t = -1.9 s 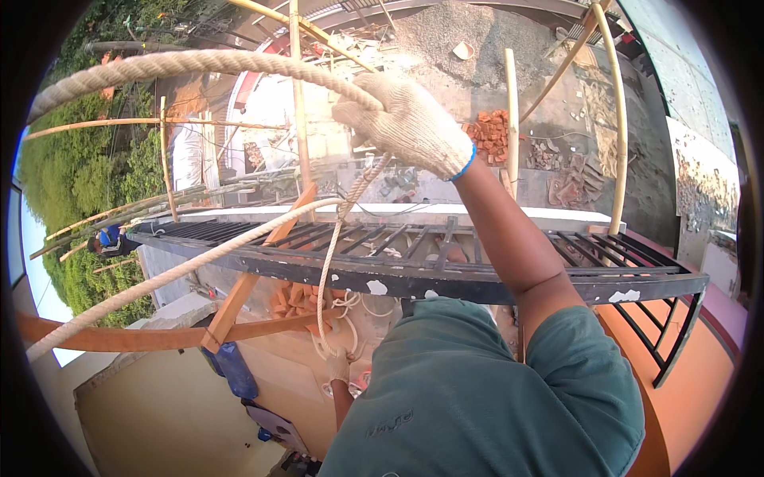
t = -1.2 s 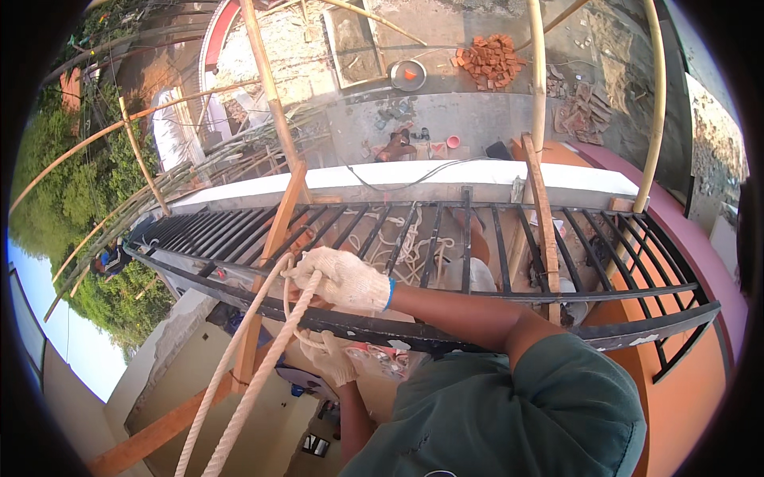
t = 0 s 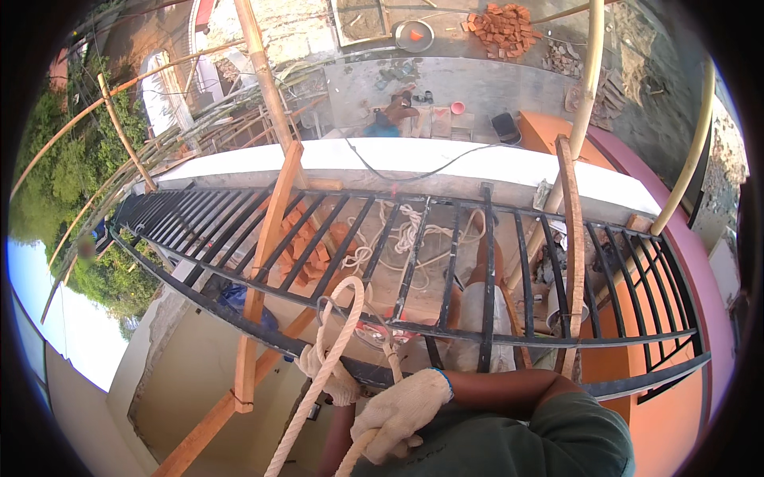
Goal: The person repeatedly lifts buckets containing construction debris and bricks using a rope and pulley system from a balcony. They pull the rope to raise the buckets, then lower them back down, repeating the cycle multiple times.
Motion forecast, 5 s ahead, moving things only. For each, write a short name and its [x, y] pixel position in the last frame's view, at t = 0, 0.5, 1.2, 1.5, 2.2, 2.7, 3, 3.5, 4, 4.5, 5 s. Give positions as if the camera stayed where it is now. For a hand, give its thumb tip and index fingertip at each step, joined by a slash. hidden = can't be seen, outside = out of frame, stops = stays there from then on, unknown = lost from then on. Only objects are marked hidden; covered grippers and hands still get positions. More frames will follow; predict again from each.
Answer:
thick beige rope with metal hooks: [334, 364] [368, 359] [394, 386] [432, 352] [439, 271] [469, 260] [453, 258] [470, 252] [427, 267] [410, 266] [415, 242]
left hand: [326, 356]/[324, 348] [330, 359]/[330, 350] [328, 355]/[326, 345] [331, 358]/[332, 348] [334, 363]/[333, 352] [334, 366]/[337, 356] [336, 367]/[339, 356] [345, 365]/[347, 351] [332, 361]/[341, 360] [330, 369]/[334, 361] [331, 371]/[334, 362]
right hand: [376, 457]/[387, 456] [376, 358]/[380, 339] [430, 384]/[438, 403] [440, 348]/[432, 326] [445, 224]/[453, 229] [475, 196]/[477, 201] [459, 195]/[461, 200] [470, 199]/[470, 204] [430, 222]/[434, 224] [424, 225]/[426, 224] [431, 197]/[435, 195]

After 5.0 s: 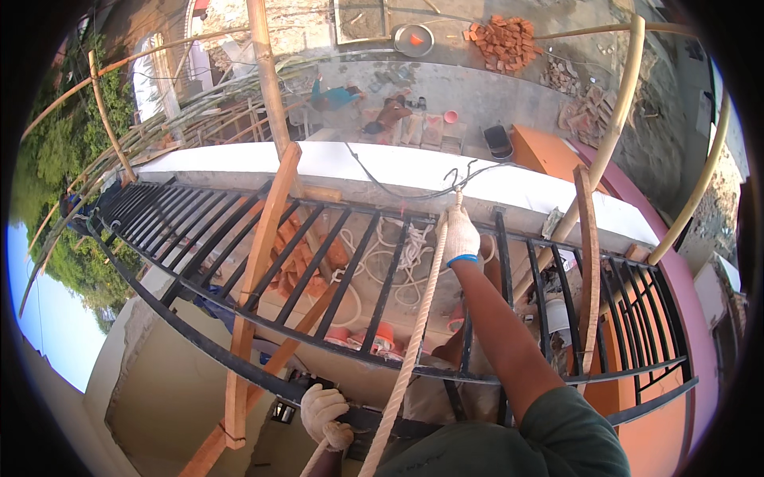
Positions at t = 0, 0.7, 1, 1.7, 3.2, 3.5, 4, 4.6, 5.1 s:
thick beige rope with metal hooks: [434, 274] [442, 225] [436, 200] [448, 191] hidden hidden [360, 174] [515, 470] [420, 351]
left hand: [344, 419]/[345, 408] [349, 419]/[341, 409] [350, 421]/[337, 409] [345, 425]/[333, 411] [256, 397]/[274, 393] [297, 352]/[308, 349] [326, 283]/[332, 282] [309, 303]/[319, 305] [295, 317]/[300, 299]
right hand: [445, 219]/[449, 217] [450, 162]/[451, 165] [444, 133]/[442, 140] [453, 121]/[454, 127] unknown

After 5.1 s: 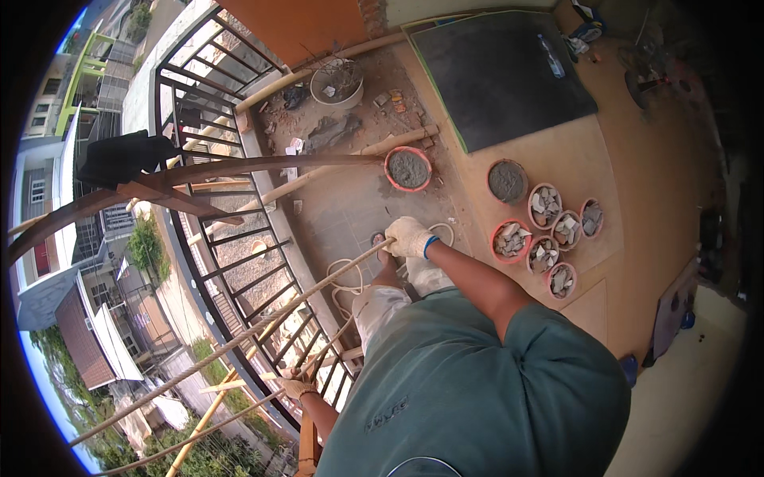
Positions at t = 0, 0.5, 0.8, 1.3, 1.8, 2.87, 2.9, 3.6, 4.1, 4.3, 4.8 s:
thick beige rope with metal hooks: [358, 260] [425, 257] [443, 228] [447, 227] [457, 240] [485, 235] [494, 236] [500, 217] [494, 229] [493, 226] [519, 244]
red bucket of rubble: [511, 241] [511, 241] [511, 241] [511, 241] [515, 238] [503, 223] [506, 224] [508, 227] [515, 226] stops
left hand: [277, 371]/[290, 367] [408, 268]/[410, 237] [479, 271]/[490, 251] [477, 221]/[474, 225] [476, 239]/[471, 240] [506, 245]/[497, 245] [512, 245]/[503, 244] [510, 232]/[509, 231] [511, 245]/[510, 242] [510, 239]/[508, 239] [535, 258]/[530, 257]
right hand: [388, 246]/[395, 240] [446, 252]/[457, 250] [462, 234]/[475, 233] [535, 254]/[536, 255] [501, 242]/[500, 246] [496, 247]/[498, 239] [498, 247]/[499, 239] [491, 240]/[490, 238] [546, 262]/[539, 263] [542, 256]/[537, 261] [511, 257]/[513, 256]

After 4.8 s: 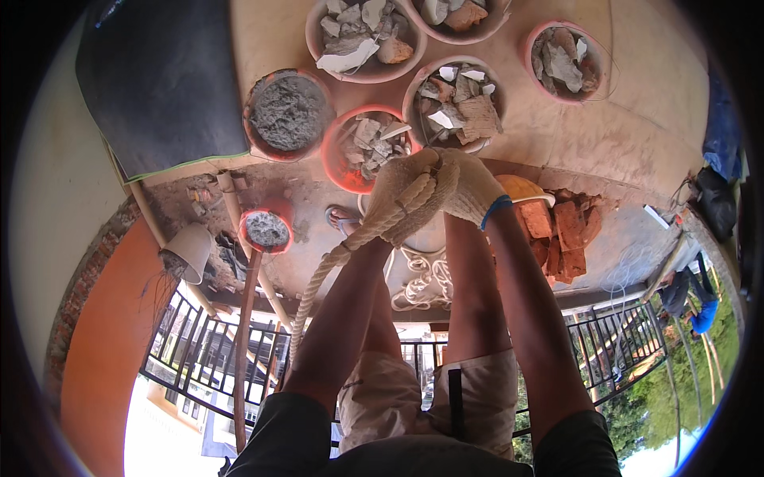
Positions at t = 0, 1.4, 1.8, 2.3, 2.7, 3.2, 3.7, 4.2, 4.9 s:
thick beige rope with metal hooks: [382, 222] [425, 239] [438, 276] [306, 376] [326, 462] [228, 471] outside outside outside
red bucket of rubble: [370, 148] [367, 167] [361, 211] [311, 326] [236, 428] [264, 423] [308, 466] outside [368, 475]
pale pink bucket of rubble: [455, 105] [449, 124] [457, 185] [405, 352] [303, 463] [302, 438] outside outside outside
left hand: [446, 177]/[440, 176] [319, 431]/[313, 416] [424, 407]/[428, 398] outside [353, 449]/[354, 438] outside [368, 457]/[369, 448] [424, 384]/[427, 375] [450, 403]/[446, 391]
right hand: [433, 177]/[435, 165] [449, 157]/[450, 156] [464, 170]/[467, 169] [208, 356]/[222, 364] outside [233, 469]/[228, 459] outside outside outside

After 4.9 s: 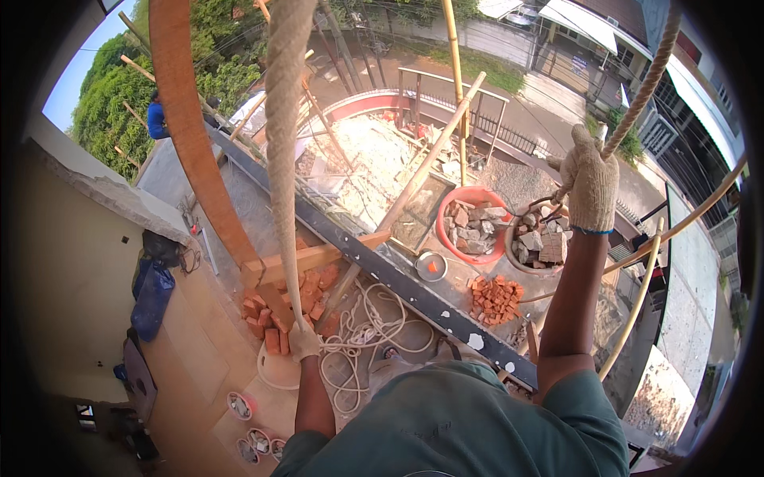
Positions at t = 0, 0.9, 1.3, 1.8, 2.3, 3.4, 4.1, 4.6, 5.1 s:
thick beige rope with metal hooks: [615, 141] [565, 205] [567, 208] [580, 178] [565, 183] [527, 225] [548, 238] [540, 233] [398, 213]
red bucket of rubble: [474, 224] [513, 280] [512, 284] [512, 276] [508, 267] [498, 286] [491, 297] [486, 301] hidden
pale pink bucket of rubble: [540, 237] [528, 238] [520, 245] [509, 238] [492, 238] [484, 290] [481, 308] [485, 314] hidden
left hand: [302, 317]/[309, 322] [353, 180]/[355, 198] [414, 113]/[415, 131] [409, 94]/[406, 107] [463, 23]/[462, 45] [318, 269]/[324, 283] [335, 280]/[339, 292] [344, 271]/[348, 283] [379, 269]/[378, 270]
right hand: [578, 128]/[582, 158] [532, 222]/[532, 231] [535, 221]/[528, 230] [552, 178]/[543, 199] [527, 192]/[523, 216] [509, 250]/[500, 267] [508, 275]/[500, 289] [504, 275]/[498, 292] [522, 278]/[525, 274]

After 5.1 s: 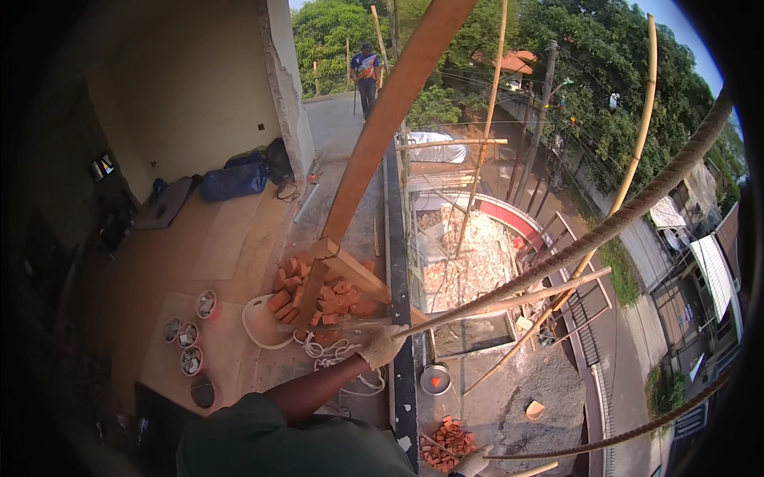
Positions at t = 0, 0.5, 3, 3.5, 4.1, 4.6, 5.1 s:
thick beige rope with metal hooks: [454, 315] [418, 279] [504, 452] [489, 440] outside [411, 403] [432, 365]
pale pink bucket of rubble: hidden hidden [455, 464] [437, 459] [438, 458] hidden hidden
left hand: [404, 336]/[402, 337] [446, 301]/[426, 317] unknown
right hand: [485, 442]/[490, 442] outside [484, 460]/[479, 461] [471, 455]/[462, 458] outside/[501, 476] outside/[567, 468] [367, 377]/[374, 366]

